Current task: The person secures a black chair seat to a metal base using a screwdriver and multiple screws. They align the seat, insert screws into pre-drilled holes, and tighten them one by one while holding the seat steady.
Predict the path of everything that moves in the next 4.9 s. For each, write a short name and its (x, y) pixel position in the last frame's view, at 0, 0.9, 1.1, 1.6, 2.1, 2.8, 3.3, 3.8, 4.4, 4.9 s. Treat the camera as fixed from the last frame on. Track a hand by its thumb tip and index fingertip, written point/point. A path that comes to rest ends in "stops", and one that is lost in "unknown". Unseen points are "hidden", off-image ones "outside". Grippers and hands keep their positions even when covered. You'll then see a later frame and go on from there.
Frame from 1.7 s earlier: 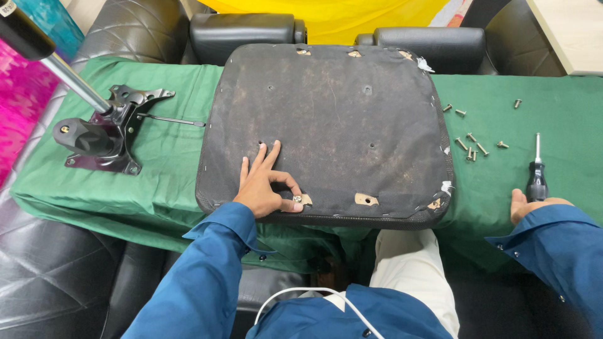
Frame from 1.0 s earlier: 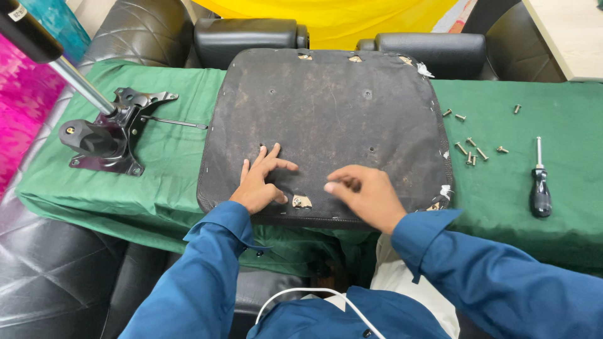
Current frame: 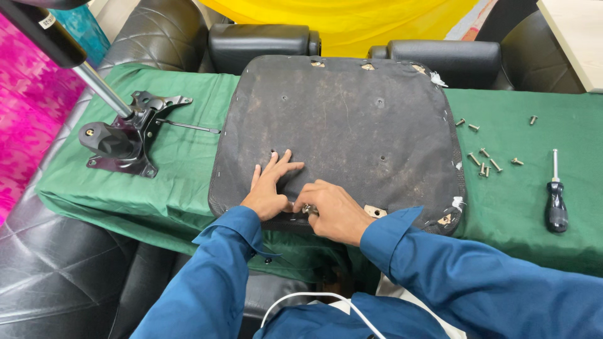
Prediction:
silver screw: (307, 208) (305, 207) (304, 208) hidden hidden (305, 205) (304, 207) (396, 186) (490, 165) (493, 170)
left hand: (294, 210)/(303, 167) (298, 222)/(303, 166) (298, 222)/(303, 166) (298, 222)/(303, 166) (298, 222)/(303, 166) (296, 222)/(302, 166) (297, 222)/(302, 165) (311, 202)/(302, 165) (331, 177)/(304, 145) (332, 174)/(304, 143)
right hand: (307, 215)/(299, 208) (306, 214)/(299, 209) (304, 212)/(302, 205) (305, 210)/(303, 207) (307, 212)/(303, 208) (304, 212)/(303, 207) (312, 211)/(300, 208) (369, 167)/(372, 165) (497, 165)/(499, 160) (488, 177)/(501, 168)

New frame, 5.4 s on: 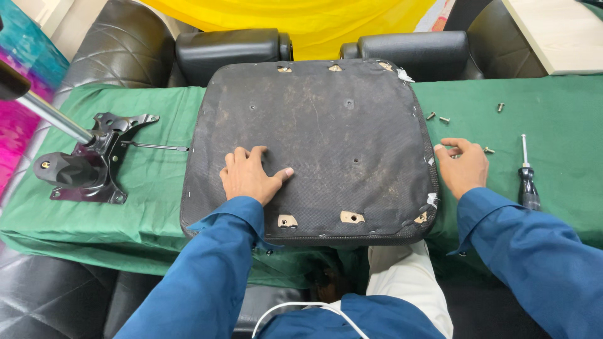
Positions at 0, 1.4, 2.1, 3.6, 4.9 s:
black chair seat: (310, 149) (312, 150) (311, 152) (318, 145) (346, 137)
silver screw: (285, 70) (285, 70) (284, 70) (289, 58) (346, 38)
left hand: (291, 173)/(263, 150) (214, 151)/(189, 152) (182, 146)/(172, 160) (208, 121)/(182, 149) (212, 145)/(217, 134)
right hand: (438, 149)/(445, 143) (409, 145)/(432, 144) (408, 144)/(425, 148) (428, 111)/(418, 127) (464, 133)/(451, 134)

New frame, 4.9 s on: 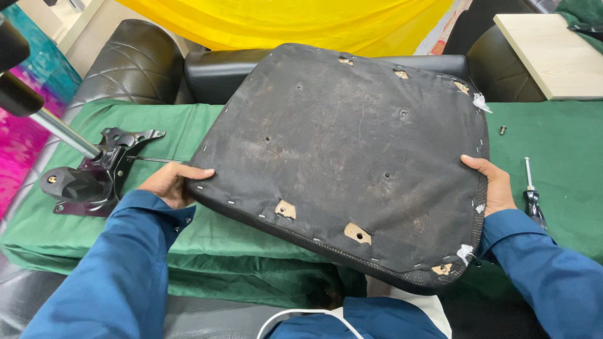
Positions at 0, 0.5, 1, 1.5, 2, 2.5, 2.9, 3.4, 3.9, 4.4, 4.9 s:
black chair seat: (347, 160) (337, 141) (329, 133) (324, 156) (333, 153) (334, 149) (323, 155) (308, 151) (321, 115) (329, 140) (324, 185)
silver screw: (346, 61) (355, 44) (358, 48) (372, 59) (391, 74) (399, 86) (395, 90) (406, 118) (426, 109) (432, 143) (396, 264)
left hand: (208, 170)/(215, 158) (218, 144)/(224, 142) (252, 146)/(257, 144) (208, 152)/(220, 143) (226, 156)/(236, 159) (240, 168)/(250, 165) (203, 172)/(219, 172) (131, 166)/(183, 140) (253, 117)/(252, 123) (223, 155)/(233, 152) (181, 165)/(197, 165)
right hand: (467, 159)/(453, 158) (454, 158)/(438, 156) (430, 156)/(411, 154) (496, 115)/(448, 129) (461, 149)/(452, 147) (462, 153)/(449, 152) (457, 135)/(431, 151) (419, 143)/(411, 150) (413, 129)/(402, 131) (508, 112)/(440, 122) (465, 137)/(444, 160)

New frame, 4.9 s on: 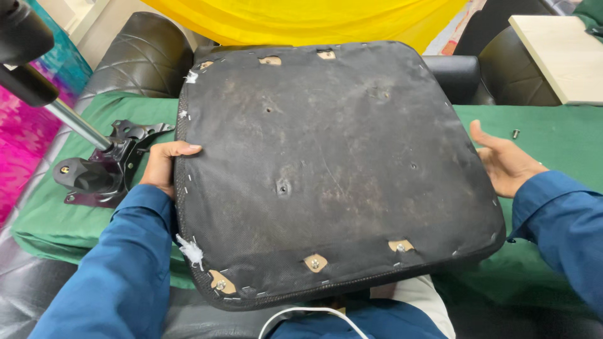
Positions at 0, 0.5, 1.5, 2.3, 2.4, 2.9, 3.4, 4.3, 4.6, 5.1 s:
black-handled screwdriver: (526, 171) (526, 171) (526, 171) (526, 171) (534, 169) (547, 187) (500, 120) (500, 208) (477, 236) (426, 232)
silver screw: (399, 248) (373, 238) (365, 234) (361, 228) stops
left hand: (194, 146)/(209, 147) (234, 123)/(210, 135) (242, 139)/(220, 138) (275, 143)/(250, 112) (289, 148)/(264, 120) (290, 154)/(271, 130) (295, 162)/(270, 135) (367, 225)/(366, 176) (356, 226)/(362, 179) (350, 234)/(362, 179)
right hand: (472, 128)/(451, 152) (439, 154)/(436, 164) (438, 161)/(435, 168) (497, 176)/(511, 172) (518, 192)/(538, 182) (543, 221)/(556, 208) (537, 125)/(539, 128) (457, 146)/(491, 122) (439, 171)/(468, 149) (401, 188)/(425, 164)

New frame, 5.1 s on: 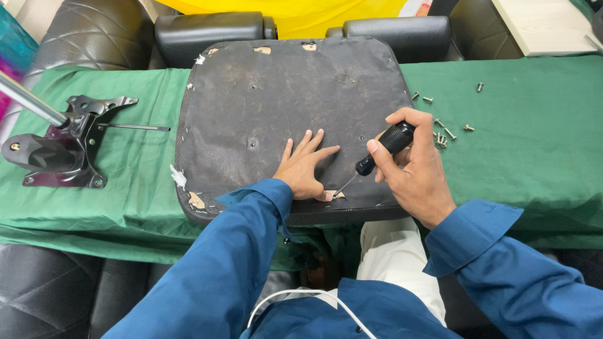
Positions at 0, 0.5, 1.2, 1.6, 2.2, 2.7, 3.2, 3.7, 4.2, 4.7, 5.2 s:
black-handled screwdriver: (375, 158) (361, 156) (370, 148) (364, 149) (366, 148) (363, 153) (357, 155) (352, 149) (357, 144) (349, 145) (346, 143)
left hand: (327, 202)/(337, 147) (331, 201)/(333, 185) (330, 202)/(333, 189) (329, 202)/(332, 190) (329, 199)/(331, 189) (329, 199)/(330, 190) (332, 198)/(307, 145) stops
right hand: (371, 148)/(393, 121) (360, 141)/(355, 117) (371, 139)/(365, 114) (376, 135)/(361, 124) (365, 134)/(360, 122) (362, 137)/(359, 127) (365, 133)/(362, 122) (364, 130)/(361, 119) (368, 127)/(364, 118) (363, 125)/(364, 112) (369, 129)/(365, 118)

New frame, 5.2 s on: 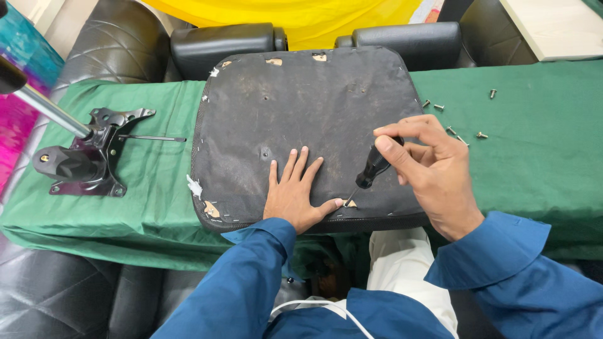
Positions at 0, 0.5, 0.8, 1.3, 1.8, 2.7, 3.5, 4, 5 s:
right hand: (383, 143)/(380, 132) (386, 145)/(381, 133) (396, 144)/(379, 128) (394, 145)/(379, 123) (377, 154)/(369, 132) (381, 154)/(379, 132) (381, 149)/(376, 136) (384, 147)/(377, 135) (390, 149)/(370, 137)

